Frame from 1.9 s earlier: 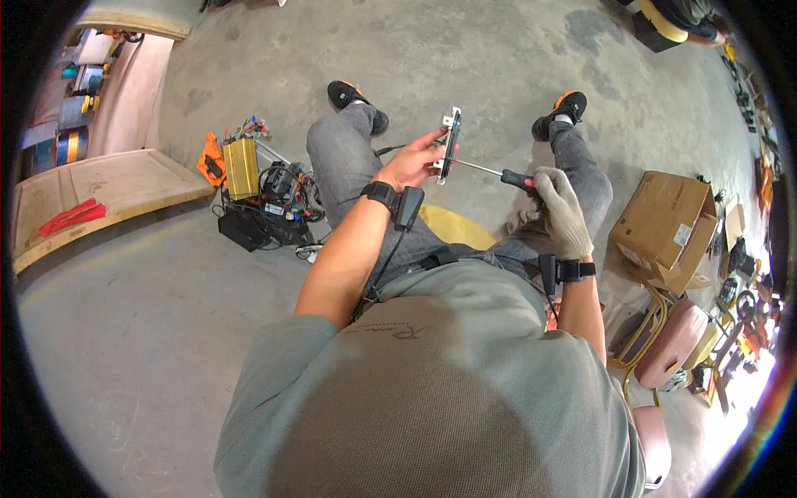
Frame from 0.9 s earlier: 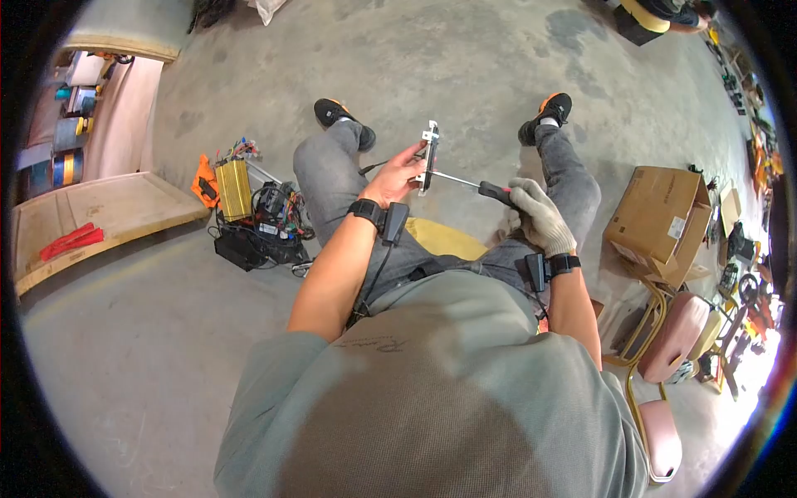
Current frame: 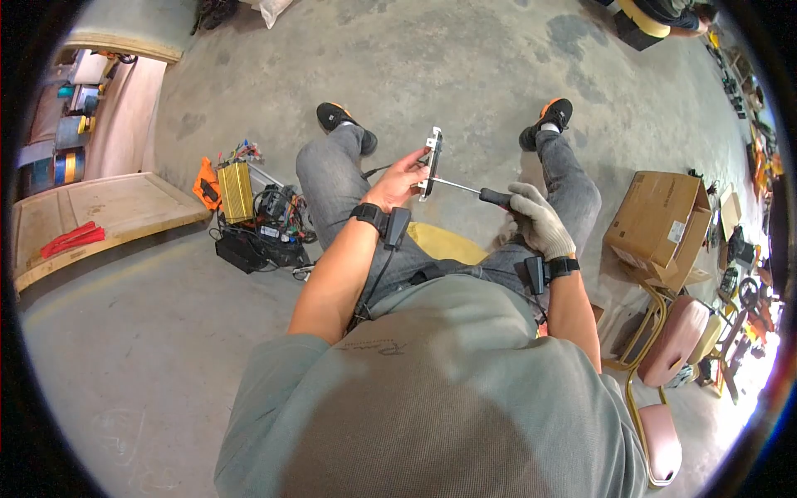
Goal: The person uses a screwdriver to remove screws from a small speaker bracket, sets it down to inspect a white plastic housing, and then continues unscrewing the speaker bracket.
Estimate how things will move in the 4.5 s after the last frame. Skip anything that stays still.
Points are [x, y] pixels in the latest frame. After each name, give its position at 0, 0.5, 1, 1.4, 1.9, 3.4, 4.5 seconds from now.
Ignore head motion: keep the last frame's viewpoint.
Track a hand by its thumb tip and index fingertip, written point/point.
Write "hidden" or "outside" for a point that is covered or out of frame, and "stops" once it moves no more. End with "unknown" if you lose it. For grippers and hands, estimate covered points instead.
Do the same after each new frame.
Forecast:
red and black screwdriver: [486, 194] [485, 193] [484, 195] [484, 195] [486, 195] [488, 193] [508, 176]
left hand: [426, 168]/[429, 149] [428, 168]/[430, 150] [429, 169]/[430, 150] [428, 169]/[430, 150] [428, 170]/[428, 150] [428, 169]/[431, 152] [413, 150]/[434, 144]
right hand: [518, 195]/[510, 191] [516, 194]/[510, 190] [516, 197]/[509, 193] [515, 193]/[509, 191] [515, 197]/[507, 195] [519, 191]/[510, 192] [531, 184]/[520, 186]

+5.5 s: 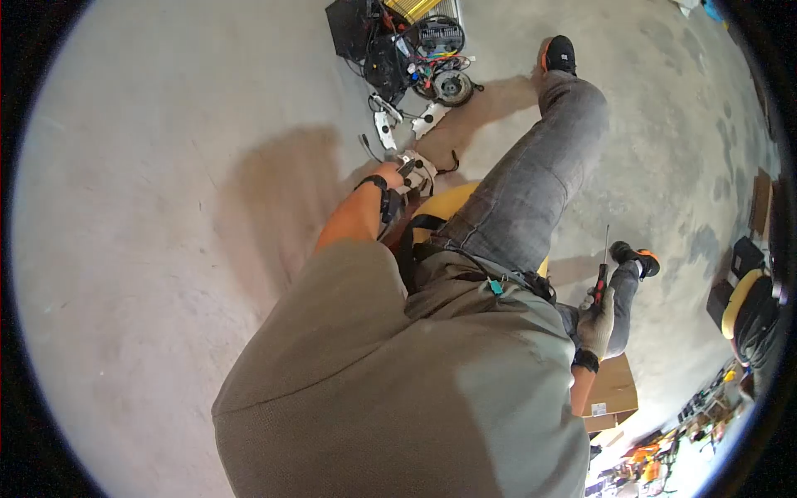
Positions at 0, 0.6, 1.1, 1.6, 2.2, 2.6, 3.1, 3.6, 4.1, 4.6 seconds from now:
red and black screwdriver: [603, 273] [597, 267] [591, 260] [593, 256] [617, 271] [626, 298] [624, 307] [626, 308] [645, 292] [621, 288]
black and white speaker bracket: [386, 107] [386, 107] [386, 107] [385, 112] [448, 95] [613, 120] [603, 268] [591, 275] [611, 253] [611, 207]
left hand: [399, 182]/[398, 178] [393, 194]/[398, 192] [402, 124]/[398, 115] [411, 134]/[403, 133] [451, 86]/[437, 92] [626, 127]/[613, 121] [608, 270]/[604, 256] [606, 270]/[600, 260] [624, 260]/[618, 260] [632, 203]/[629, 220]
right hand: [613, 289]/[600, 286] [609, 284]/[597, 284] [605, 273]/[593, 273] [607, 269]/[594, 272] [622, 296]/[609, 288] [617, 306]/[618, 295] [621, 304]/[617, 293] [623, 303]/[619, 296] [642, 290]/[632, 281] [616, 303]/[612, 291]

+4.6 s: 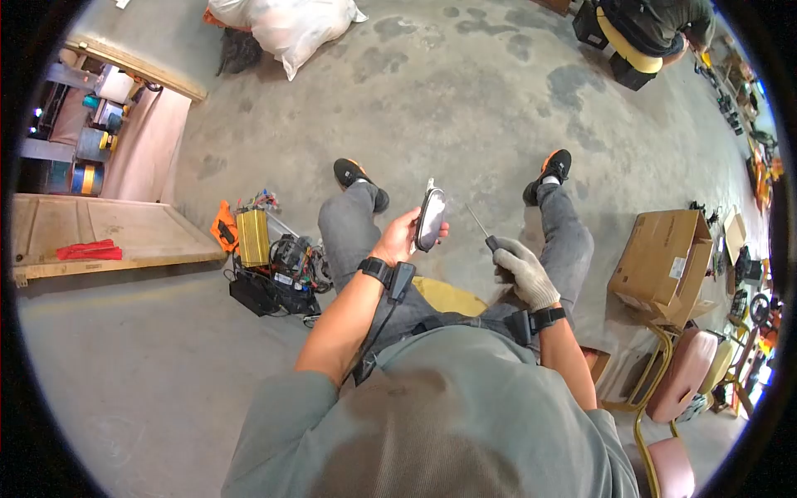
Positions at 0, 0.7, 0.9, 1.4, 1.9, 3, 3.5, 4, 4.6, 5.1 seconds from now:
left hand: [417, 205]/[440, 208] [430, 219]/[441, 214] [432, 222]/[440, 213] stops
right hand: [500, 253]/[494, 250] [519, 245]/[512, 237] [516, 248]/[511, 240] [517, 247]/[512, 238] [523, 242]/[509, 246] [525, 240]/[515, 238] [525, 240]/[516, 236] [520, 246]/[513, 241] [523, 239]/[514, 237] [519, 246]/[511, 242]

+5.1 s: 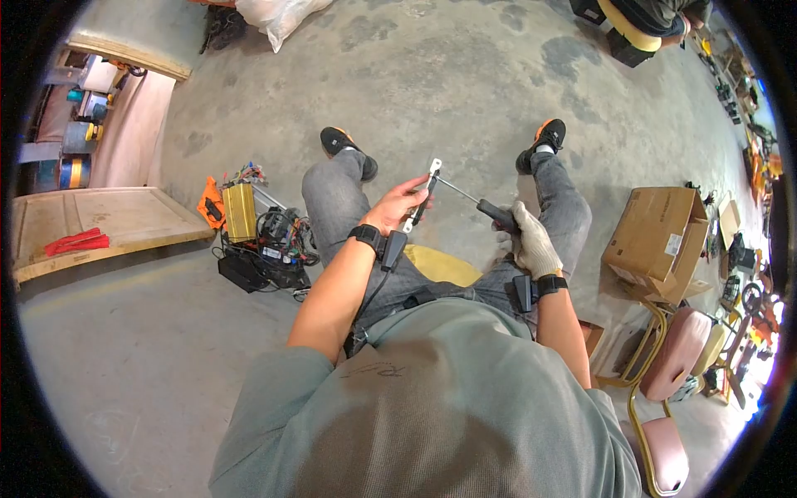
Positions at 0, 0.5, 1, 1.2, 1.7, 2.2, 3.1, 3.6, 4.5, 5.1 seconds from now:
black and white speaker bracket: [422, 195] [423, 196] [423, 196] [423, 196] [422, 196] [423, 195] [417, 181] [417, 181] [414, 178] [424, 182]

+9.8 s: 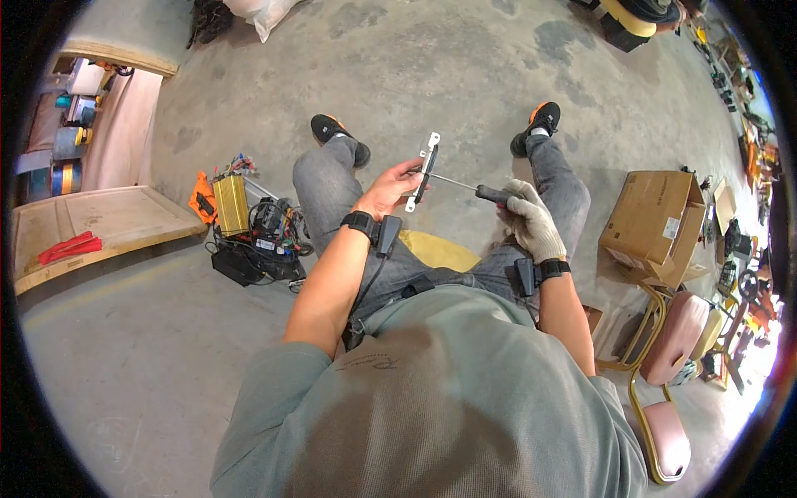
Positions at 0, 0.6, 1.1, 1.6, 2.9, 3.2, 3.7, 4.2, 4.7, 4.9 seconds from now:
right hand: [520, 186]/[508, 184] [508, 200]/[499, 199] [512, 195]/[503, 192] [513, 192]/[503, 190] [514, 191]/[505, 187] [511, 194]/[502, 189] [513, 192]/[504, 188] [513, 193]/[504, 189] [513, 193]/[504, 189] [510, 198]/[502, 195]

